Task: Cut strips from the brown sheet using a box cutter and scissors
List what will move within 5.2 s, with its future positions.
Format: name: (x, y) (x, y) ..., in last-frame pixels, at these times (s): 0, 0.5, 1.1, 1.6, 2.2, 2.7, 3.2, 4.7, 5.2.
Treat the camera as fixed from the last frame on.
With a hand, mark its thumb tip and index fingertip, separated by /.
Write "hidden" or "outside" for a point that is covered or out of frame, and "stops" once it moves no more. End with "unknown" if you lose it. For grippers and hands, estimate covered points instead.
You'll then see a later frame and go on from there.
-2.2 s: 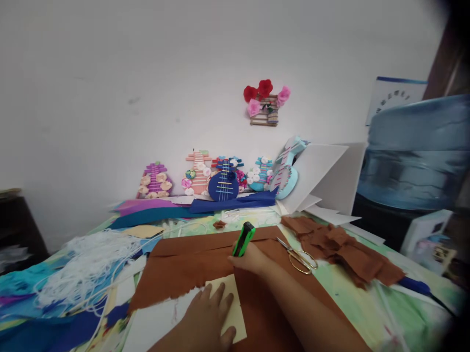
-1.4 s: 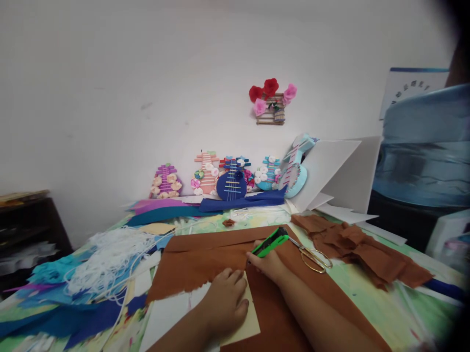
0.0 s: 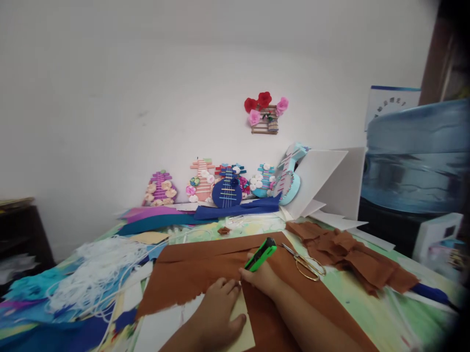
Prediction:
green and black box cutter: (261, 255) (260, 254) (255, 261) (256, 260) (251, 261) (256, 257) (250, 259) (258, 254) (259, 256)
right hand: (240, 269)/(249, 268) (241, 269)/(249, 268) (238, 273)/(246, 271) (240, 275)/(247, 273) (239, 276)/(246, 274) (239, 272)/(248, 274) (237, 277)/(246, 278) (240, 271)/(249, 271) (242, 273)/(249, 271)

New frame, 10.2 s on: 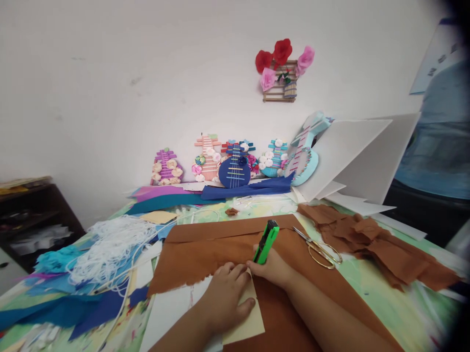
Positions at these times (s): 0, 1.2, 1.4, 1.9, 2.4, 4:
right hand: (249, 264)/(259, 262) (247, 267)/(258, 265) (247, 265)/(260, 262) (248, 263)/(260, 262) (249, 258)/(262, 260) (251, 273)/(260, 273)

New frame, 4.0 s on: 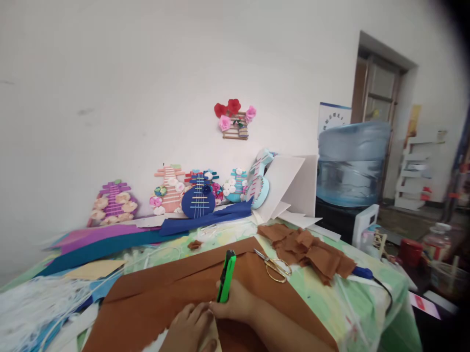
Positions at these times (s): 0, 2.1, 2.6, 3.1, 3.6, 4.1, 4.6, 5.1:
green and black box cutter: (226, 278) (228, 318) (237, 297) (244, 287) (241, 295) (242, 301) (243, 286) (241, 294)
right hand: (212, 313)/(221, 309) (211, 341)/(218, 333) (215, 318)/(224, 313) (217, 307)/(226, 307) (215, 315)/(224, 313) (213, 316)/(225, 311) (214, 314)/(229, 310) (212, 321)/(225, 315)

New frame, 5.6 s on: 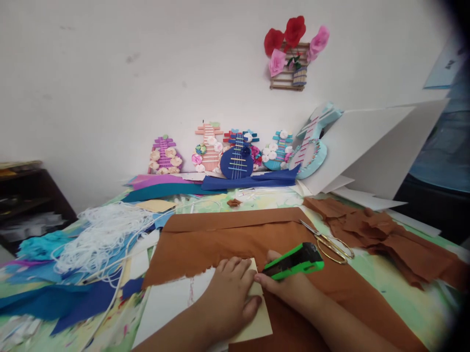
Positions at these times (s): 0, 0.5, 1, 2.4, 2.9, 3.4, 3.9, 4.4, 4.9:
green and black box cutter: (292, 263) (294, 258) (296, 252) (296, 244) (290, 258) (291, 256) (288, 249) (294, 257) (296, 255)
right hand: (258, 274)/(271, 273) (259, 269)/(271, 269) (261, 270)/(276, 273) (263, 264)/(277, 268) (258, 277)/(275, 278) (259, 279)/(274, 274) (260, 273)/(277, 275) (259, 284)/(277, 281) (259, 282)/(278, 280)

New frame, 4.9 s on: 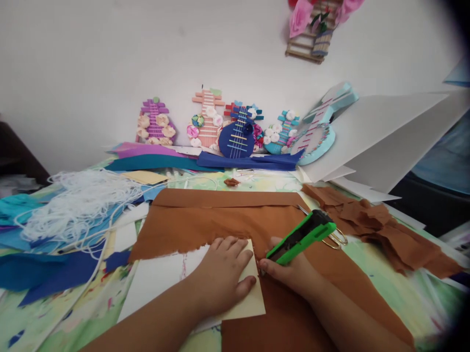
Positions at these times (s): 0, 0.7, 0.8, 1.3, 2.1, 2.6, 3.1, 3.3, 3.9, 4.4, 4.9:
green and black box cutter: (300, 240) (300, 238) (302, 236) (306, 231) (303, 242) (300, 240) (297, 232) (300, 228) (296, 235) (301, 234) (296, 234)
right hand: (258, 263)/(276, 262) (261, 264)/(274, 261) (263, 260)/(276, 260) (260, 260)/(276, 258) (259, 264)/(276, 262) (259, 259)/(276, 261) (264, 250)/(278, 254) (265, 252)/(280, 256) (263, 257)/(277, 260) (264, 255)/(279, 256) (261, 259)/(276, 261)

